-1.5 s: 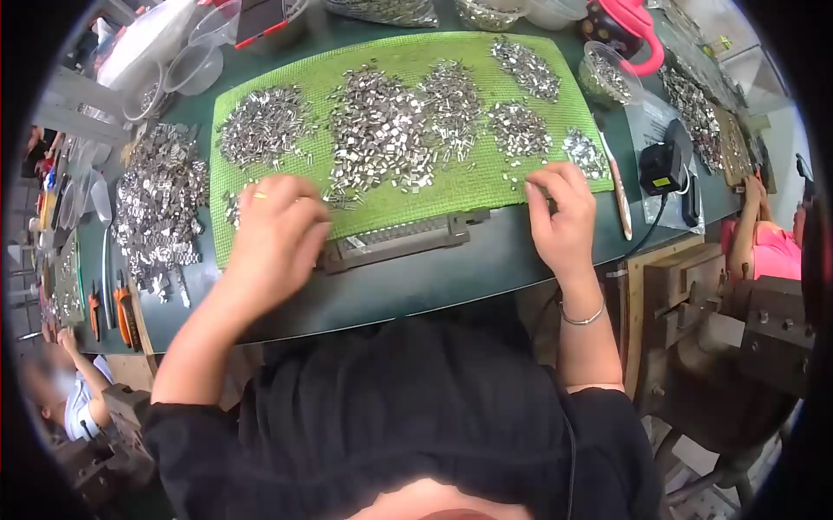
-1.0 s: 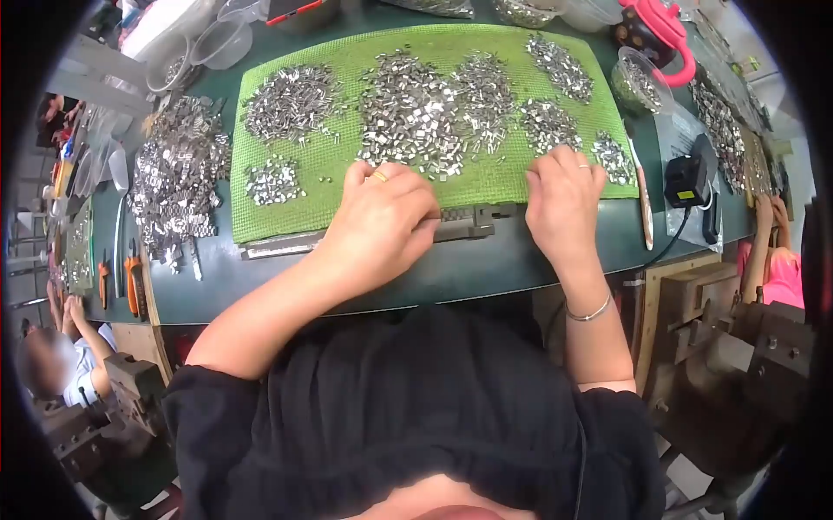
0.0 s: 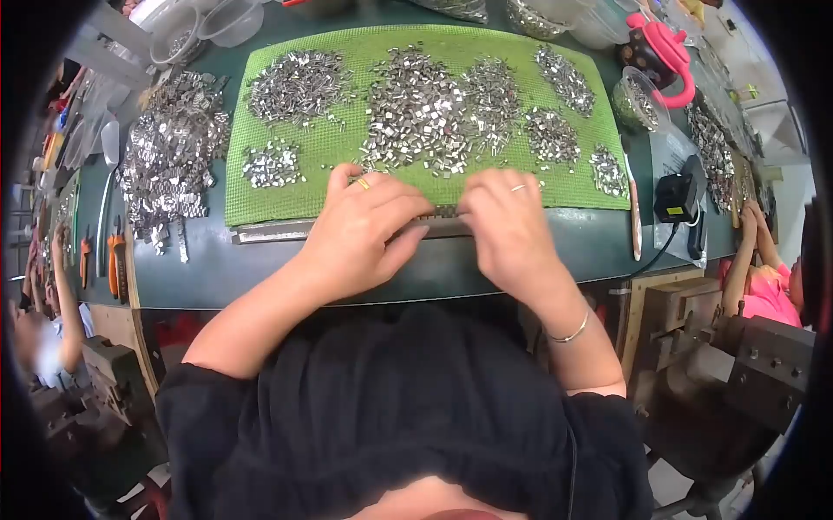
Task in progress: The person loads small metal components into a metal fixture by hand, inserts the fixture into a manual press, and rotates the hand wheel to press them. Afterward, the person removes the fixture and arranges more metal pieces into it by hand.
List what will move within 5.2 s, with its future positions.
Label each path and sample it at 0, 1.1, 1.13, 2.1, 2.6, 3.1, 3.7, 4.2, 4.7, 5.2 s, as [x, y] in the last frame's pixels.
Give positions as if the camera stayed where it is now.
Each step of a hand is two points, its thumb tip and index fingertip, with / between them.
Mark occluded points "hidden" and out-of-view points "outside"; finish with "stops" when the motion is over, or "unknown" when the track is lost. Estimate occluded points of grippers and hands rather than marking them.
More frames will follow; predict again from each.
left hand: [415, 230]/[425, 213] [530, 174]/[533, 169] [529, 171]/[531, 167] [456, 183]/[455, 177] [437, 230]/[447, 221] [432, 224]/[439, 218] [447, 210]/[445, 151] [383, 183]/[395, 166] [402, 177]/[403, 171] [407, 218]/[406, 210]
right hand: [474, 217]/[469, 210] [550, 190]/[546, 187] [550, 189]/[546, 187] [477, 217]/[480, 212] [472, 213]/[474, 205] [597, 168]/[594, 166] [584, 189]/[583, 186] [584, 192]/[584, 192] [481, 219]/[483, 214] [477, 218]/[479, 212]

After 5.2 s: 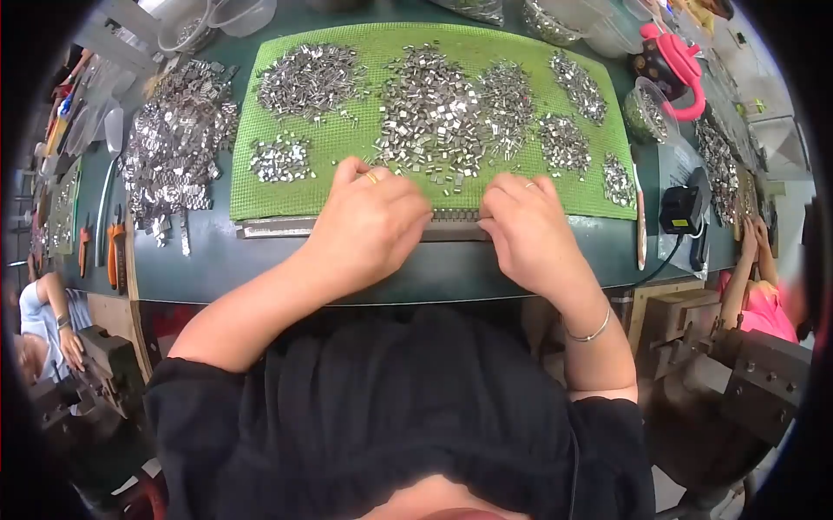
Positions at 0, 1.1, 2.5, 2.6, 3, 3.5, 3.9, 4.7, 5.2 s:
left hand: [419, 219]/[418, 212] [430, 219]/[449, 190] [415, 236]/[428, 208] [402, 199]/[411, 182] [415, 170]/[415, 159] [408, 203]/[413, 184] [409, 164]/[408, 158] [405, 241]/[412, 217] [383, 167]/[389, 157]
right hand: [488, 223]/[491, 217] [468, 195]/[463, 195] [465, 244]/[457, 211] [466, 244]/[459, 210] [459, 236]/[456, 210] [447, 191]/[447, 198] [448, 207]/[447, 210] [456, 181]/[451, 176] [474, 197]/[477, 200]

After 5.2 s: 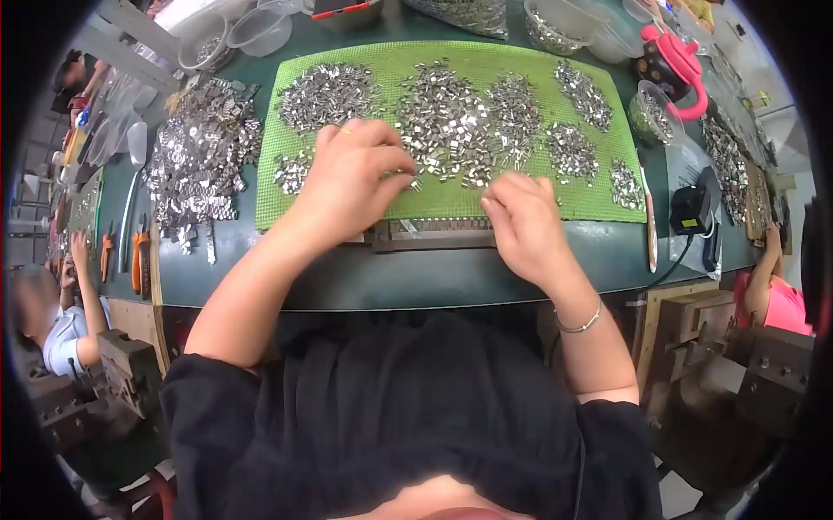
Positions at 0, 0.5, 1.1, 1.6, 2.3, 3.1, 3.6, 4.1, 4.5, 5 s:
dark slotted metal fixture: [436, 234] [436, 234] [436, 234] [436, 234] [436, 234] [436, 234] [436, 234] [464, 238] [485, 237] [484, 233]
long grooved metal bar: [299, 238] [299, 238] [299, 238] [299, 238] [299, 238] [299, 238] [315, 237] [432, 268] [486, 248] [494, 258]
left hand: [400, 179]/[405, 170] [436, 186]/[445, 179] [419, 216]/[413, 213] [410, 238]/[416, 221] [444, 179]/[448, 169] [470, 227]/[480, 219] [306, 254]/[290, 223] [435, 277]/[438, 245] [463, 244]/[459, 223] [477, 252]/[491, 204]
right hand: [485, 205]/[488, 208] [482, 216]/[488, 219] [480, 259]/[475, 218] [493, 220]/[475, 190] [491, 205]/[495, 211] [507, 247]/[510, 214] [537, 236]/[536, 215] [534, 233]/[535, 220] [515, 234]/[519, 224] [537, 159]/[531, 138]

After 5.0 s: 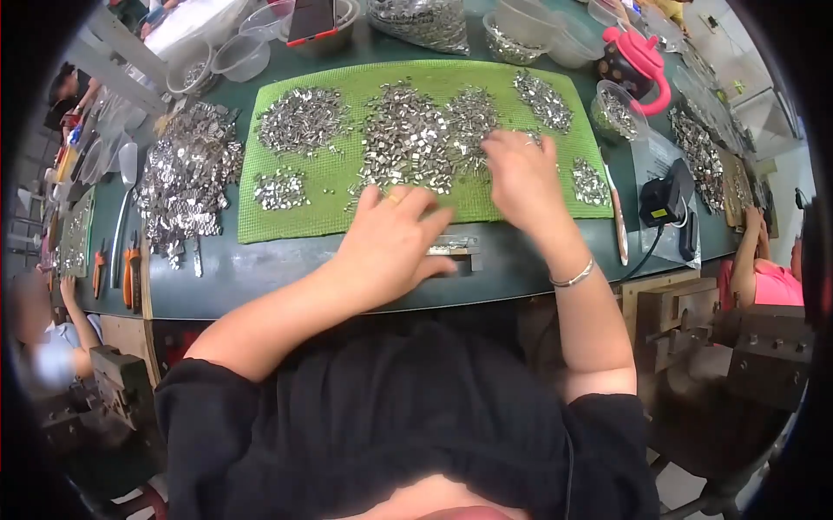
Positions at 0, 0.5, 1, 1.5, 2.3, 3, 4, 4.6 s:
left hand: [440, 255]/[450, 208] [466, 226]/[476, 177] [435, 210]/[445, 202] [444, 201]/[445, 202] [424, 228]/[420, 226] [433, 246]/[434, 239] [459, 204]/[460, 195] [440, 188]/[441, 182]
right hand: [495, 164]/[487, 145] [497, 223]/[484, 196] [498, 200]/[498, 193] [493, 198]/[496, 197] [457, 246]/[460, 244] [468, 273]/[471, 228] [484, 456]/[453, 439] [516, 109]/[511, 87]

